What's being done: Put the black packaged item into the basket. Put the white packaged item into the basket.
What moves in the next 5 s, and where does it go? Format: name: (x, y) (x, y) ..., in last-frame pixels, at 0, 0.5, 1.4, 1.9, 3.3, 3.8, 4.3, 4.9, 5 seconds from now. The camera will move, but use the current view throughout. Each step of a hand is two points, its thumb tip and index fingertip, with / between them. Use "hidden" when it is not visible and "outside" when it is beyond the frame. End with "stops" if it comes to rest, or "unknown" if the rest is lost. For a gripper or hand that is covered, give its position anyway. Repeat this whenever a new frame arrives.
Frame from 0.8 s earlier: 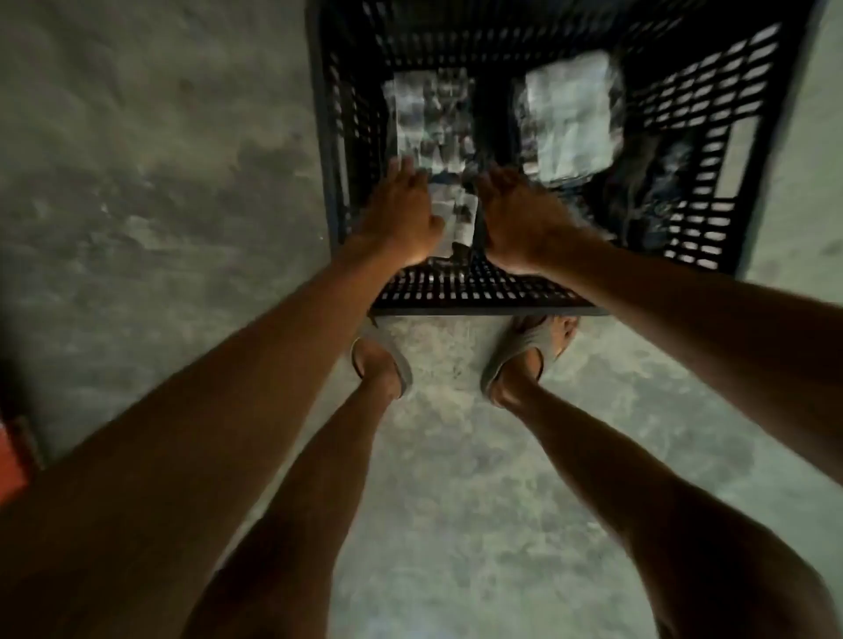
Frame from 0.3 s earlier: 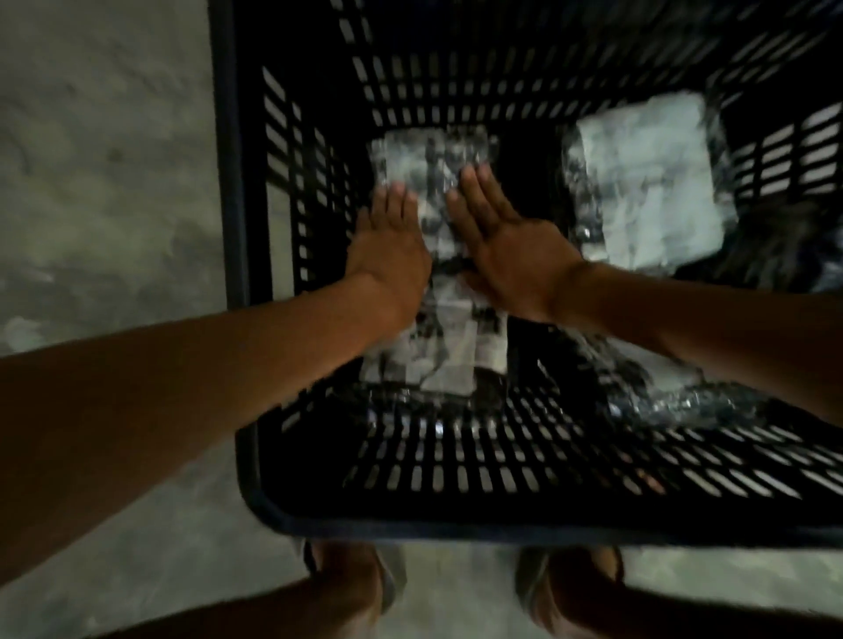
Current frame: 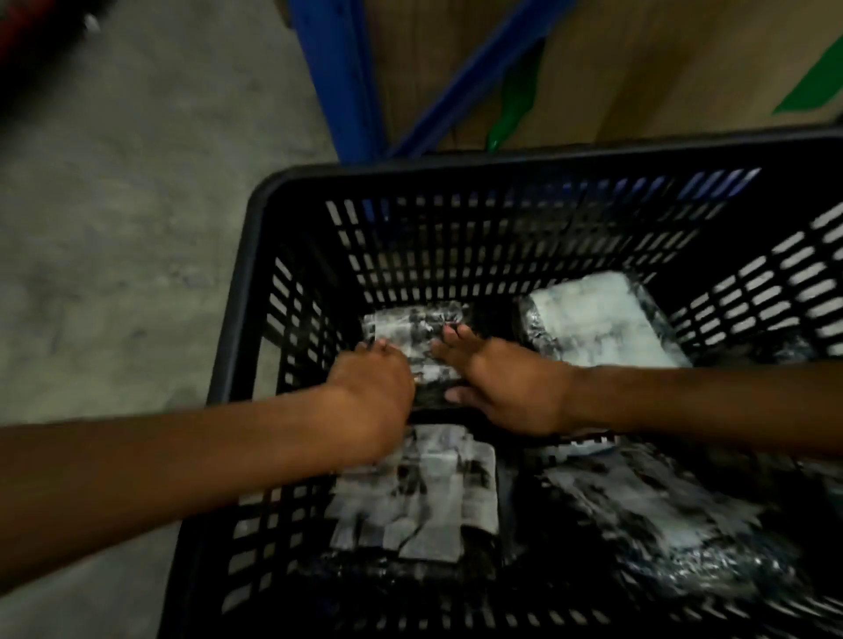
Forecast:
black package with barcode label: (418, 345) (450, 306) (428, 367) (423, 383) hidden hidden hidden hidden hidden
black package with plain white label: (412, 501) (412, 501) (412, 501) (424, 518) (415, 375) (427, 369) (427, 369) hidden hidden
wrapped package with large white label: (599, 327) (599, 327) (599, 327) (599, 327) (599, 327) (594, 342) (656, 288) (431, 368) (412, 372)
left hand: (381, 417)/(390, 348) (380, 191)/(406, 239) (396, 371)/(387, 361) (335, 571)/(360, 515) unknown
right hand: (445, 388)/(434, 342) (527, 147)/(499, 223) (460, 346)/(472, 322) (501, 518)/(426, 471) (465, 340)/(473, 327) (639, 412)/(620, 319) (694, 248)/(656, 247) (441, 286)/(448, 290) (425, 299)/(464, 284)

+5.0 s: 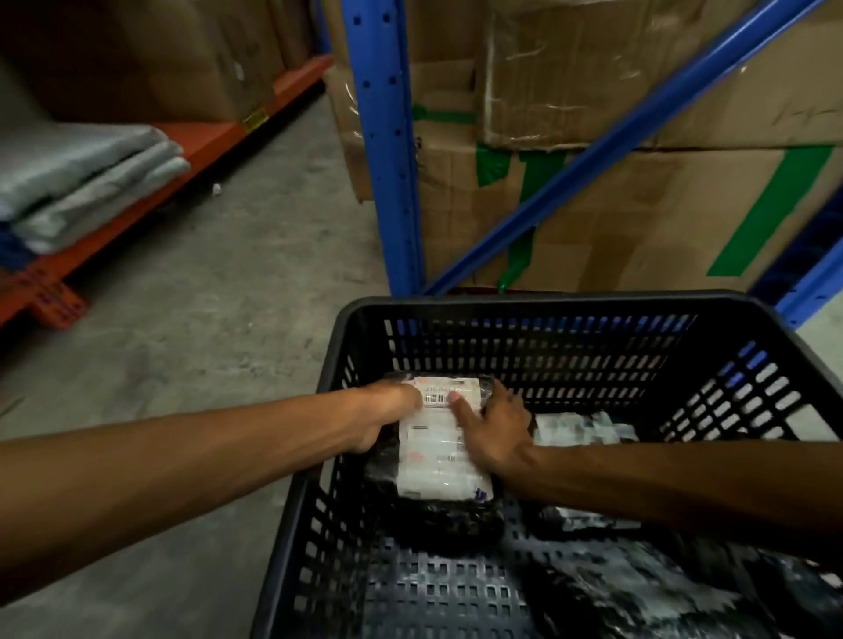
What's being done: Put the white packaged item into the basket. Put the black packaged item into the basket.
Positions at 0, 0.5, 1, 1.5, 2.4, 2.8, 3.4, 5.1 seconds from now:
wrapped package with large white label: (439, 445) (454, 428) stops
black package with shipping label: (584, 461) (584, 461) (588, 442) (622, 402) (574, 467) (583, 471) hidden hidden
black package with overlapping white labels: (639, 597) (639, 597) (639, 597) (639, 597) (639, 597) (639, 597) (665, 534) (631, 444)
left hand: (421, 401)/(426, 407) (585, 455)/(571, 402) (552, 486)/(554, 409) (579, 338)/(567, 361) (555, 471)/(560, 450) (584, 560)/(579, 519) (616, 500)/(603, 516) unknown
right hand: (449, 392)/(480, 385) (625, 466)/(594, 421) (595, 474)/(583, 426) (661, 335)/(617, 351) (591, 482)/(622, 419) (694, 496)/(632, 461) (774, 498)/(722, 476) (735, 500)/(665, 469)

